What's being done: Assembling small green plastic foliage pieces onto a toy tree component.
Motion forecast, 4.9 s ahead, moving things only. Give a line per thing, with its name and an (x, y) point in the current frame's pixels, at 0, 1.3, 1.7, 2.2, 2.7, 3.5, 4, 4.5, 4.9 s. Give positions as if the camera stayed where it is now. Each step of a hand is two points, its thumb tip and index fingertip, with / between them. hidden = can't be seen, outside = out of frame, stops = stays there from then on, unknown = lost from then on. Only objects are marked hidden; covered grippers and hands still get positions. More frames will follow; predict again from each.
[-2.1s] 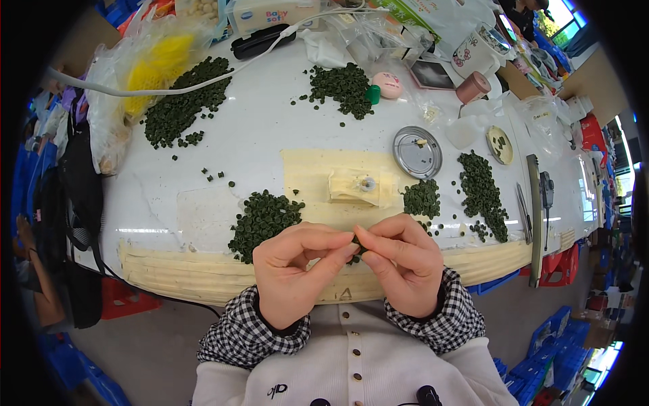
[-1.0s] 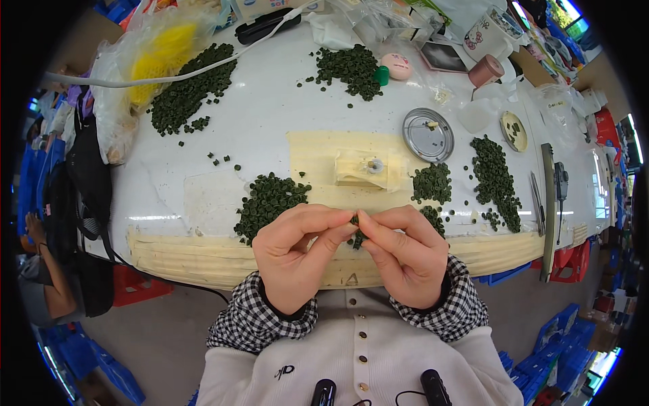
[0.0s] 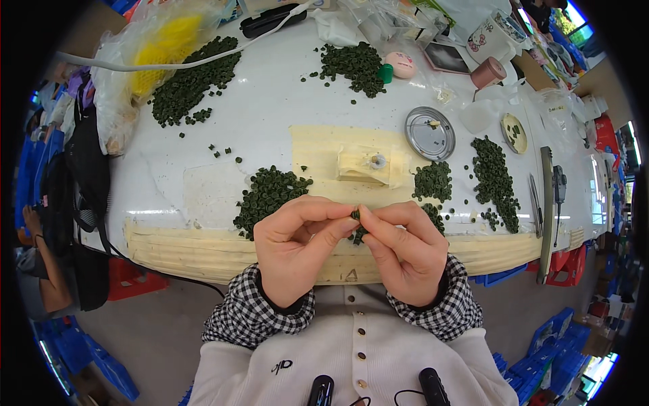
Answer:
needle glue applicator with tan handle: (377, 156) (377, 199) (375, 201) (376, 155) stops
small green plastic foliage piece: (356, 214) (352, 211) (353, 212) (350, 212) (342, 227) hidden hidden hidden (310, 224)
left hand: (347, 226)/(347, 209) (344, 224)/(345, 204) (344, 225)/(345, 205) (342, 224)/(342, 204) (327, 231)/(333, 224) (290, 234)/(288, 229) (281, 243)/(277, 238) (279, 237)/(276, 234) (298, 224)/(313, 214)
right hand: (365, 240)/(361, 209) (385, 195)/(383, 184) (382, 198)/(382, 187) (386, 156)/(393, 150) (447, 210)/(451, 201) (418, 223)/(423, 219) (418, 227)/(423, 218) (418, 220)/(422, 209) (414, 217)/(418, 207)

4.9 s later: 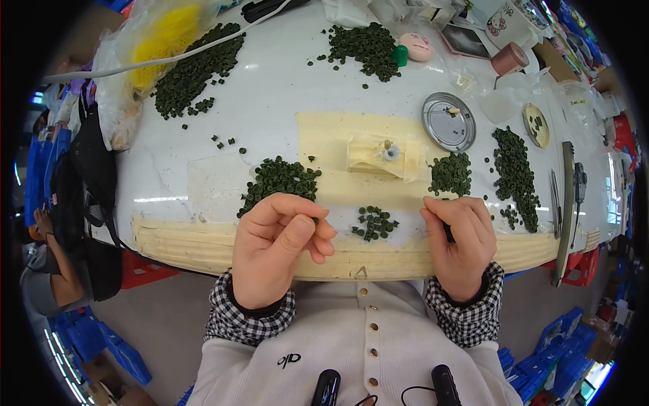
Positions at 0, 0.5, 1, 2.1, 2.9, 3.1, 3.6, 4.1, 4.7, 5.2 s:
small green plastic foliage piece: (315, 220) (328, 221) (327, 235) (326, 243) (325, 239) (322, 228) hidden hidden hidden hidden
left hand: (302, 220)/(319, 209) (312, 225)/(327, 204) (319, 246)/(320, 226) (323, 241)/(279, 224) (321, 241)/(271, 216) (317, 230)/(293, 209) (290, 213)/(296, 199) (354, 85)/(348, 77) (290, 137)/(284, 137) (327, 245)/(338, 218)
right hand: (429, 212)/(434, 202) (430, 209)/(433, 201) (432, 210)/(434, 203) (430, 214)/(430, 207) (429, 215)/(428, 205) (427, 215)/(427, 206) (458, 214)/(463, 205) (460, 212)/(466, 203) (510, 213)/(514, 210) (500, 195)/(505, 193)

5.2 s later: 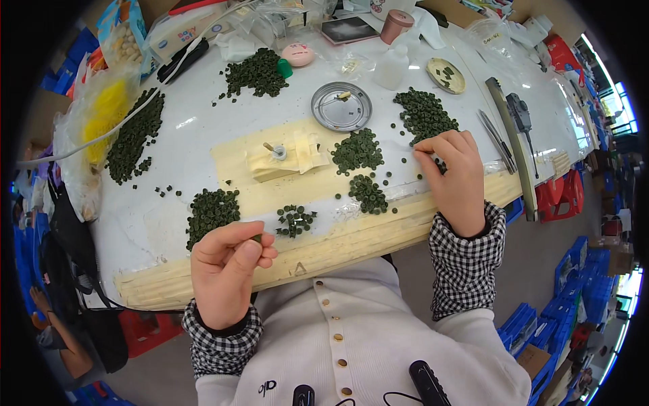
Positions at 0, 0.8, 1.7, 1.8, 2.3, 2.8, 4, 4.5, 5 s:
small green plastic foliage piece: (257, 239) (266, 235) (264, 236) (264, 237) (267, 236) (272, 237) hidden hidden (274, 239)
left hand: (249, 248)/(253, 223) (262, 243)/(261, 226) (259, 245)/(258, 227) (259, 245)/(258, 227) (262, 245)/(262, 226) (268, 244)/(267, 227) unknown
right hand: (424, 154)/(428, 150) (422, 158)/(423, 150) (394, 153)/(393, 147) (392, 152)/(391, 147) (386, 145)/(393, 148) (390, 141)/(394, 138) (397, 146)/(398, 142) (406, 157)/(398, 146) (405, 158)/(394, 147)

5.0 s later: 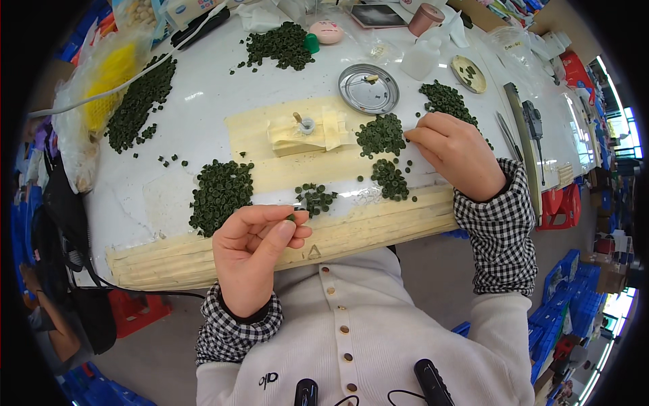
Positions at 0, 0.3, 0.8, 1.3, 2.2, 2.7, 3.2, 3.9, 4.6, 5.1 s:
small green plastic foliage piece: (291, 218) (291, 218) (292, 217) (334, 211) (337, 216) (338, 221) (334, 220) (329, 218) (320, 208) (327, 213)
tiny green plastic disc: hidden (408, 140) (385, 169) (351, 213) (342, 217) (342, 220) (337, 215) hidden hidden hidden
left hand: (284, 227)/(285, 207) (283, 228)/(284, 208) (285, 227)/(288, 207) (325, 221)/(330, 202) (328, 229)/(330, 208) (330, 235)/(334, 213) unknown
right hand: (426, 148)/(417, 136) (423, 146)/(416, 136) (418, 136)/(420, 130) (369, 214)/(368, 211) (356, 220)/(360, 216) (354, 225)/(355, 216) (349, 222)/(350, 213) (344, 218)/(344, 213) (345, 210)/(343, 200) (343, 219)/(345, 211)

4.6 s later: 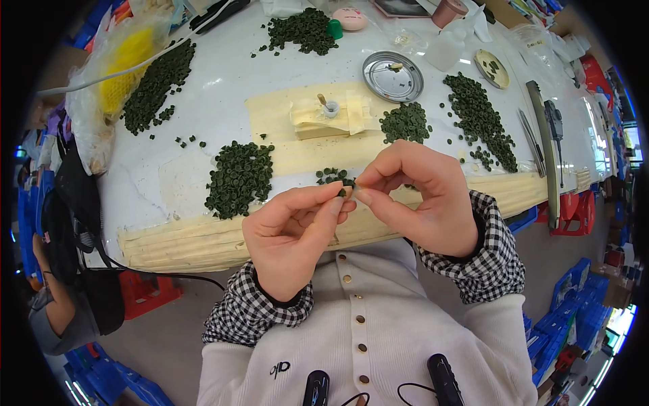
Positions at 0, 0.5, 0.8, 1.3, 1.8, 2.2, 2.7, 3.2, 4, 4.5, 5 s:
small green plastic foliage piece: (342, 193) (349, 198) (356, 202) (348, 203) (346, 202) (334, 200) (311, 186) (324, 189) (337, 195) (342, 195) (331, 185)
small green plastic cap: hidden hidden hidden hidden hidden hidden hidden (369, 186) (351, 194) (347, 195) (333, 185)
left hand: (335, 211)/(339, 187) (336, 216)/(341, 189) (340, 218)/(344, 190) (338, 214)/(341, 196) (338, 216)/(338, 195) (325, 213)/(325, 195) (306, 198)/(304, 181) (317, 203)/(315, 184) (328, 209)/(326, 191) (329, 209)/(330, 192) (321, 201)/(318, 181)
right hand: (367, 196)/(366, 185) (366, 205)/(367, 197) (368, 206)/(368, 200) (363, 207)/(361, 200) (363, 204)/(364, 199) (401, 180)/(402, 168) (467, 162)/(471, 160) (375, 196)/(360, 169) (355, 207)/(341, 182) (351, 206)/(339, 184) (350, 206)/(336, 178)

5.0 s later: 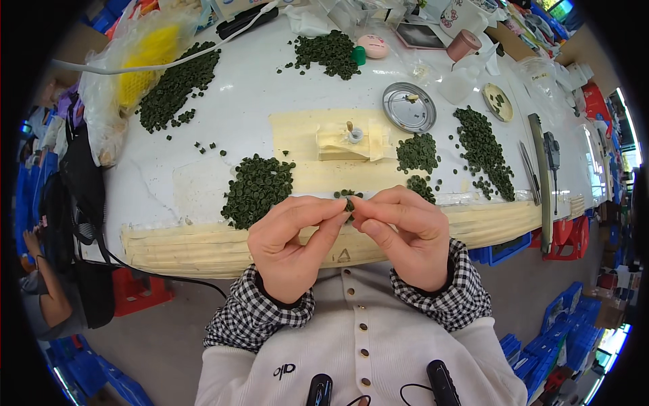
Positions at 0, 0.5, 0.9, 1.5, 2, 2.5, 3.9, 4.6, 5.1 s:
needle glue applicator with tan handle: (350, 127) (350, 127) (350, 127) (350, 127) (350, 127) (350, 127) (372, 177) (378, 162) (359, 128)
small green plastic foliage piece: (349, 206) (345, 210) (346, 207) (345, 210) (347, 210) (340, 205) (340, 206) (339, 207) (335, 204)
right hand: (364, 226)/(354, 200) (361, 233)/(350, 206) (363, 232)/(351, 205) (362, 233)/(349, 207) (366, 232)/(353, 208) (374, 219)/(362, 194) (361, 186)/(364, 172) (375, 166)/(370, 160) (372, 133)/(376, 120)

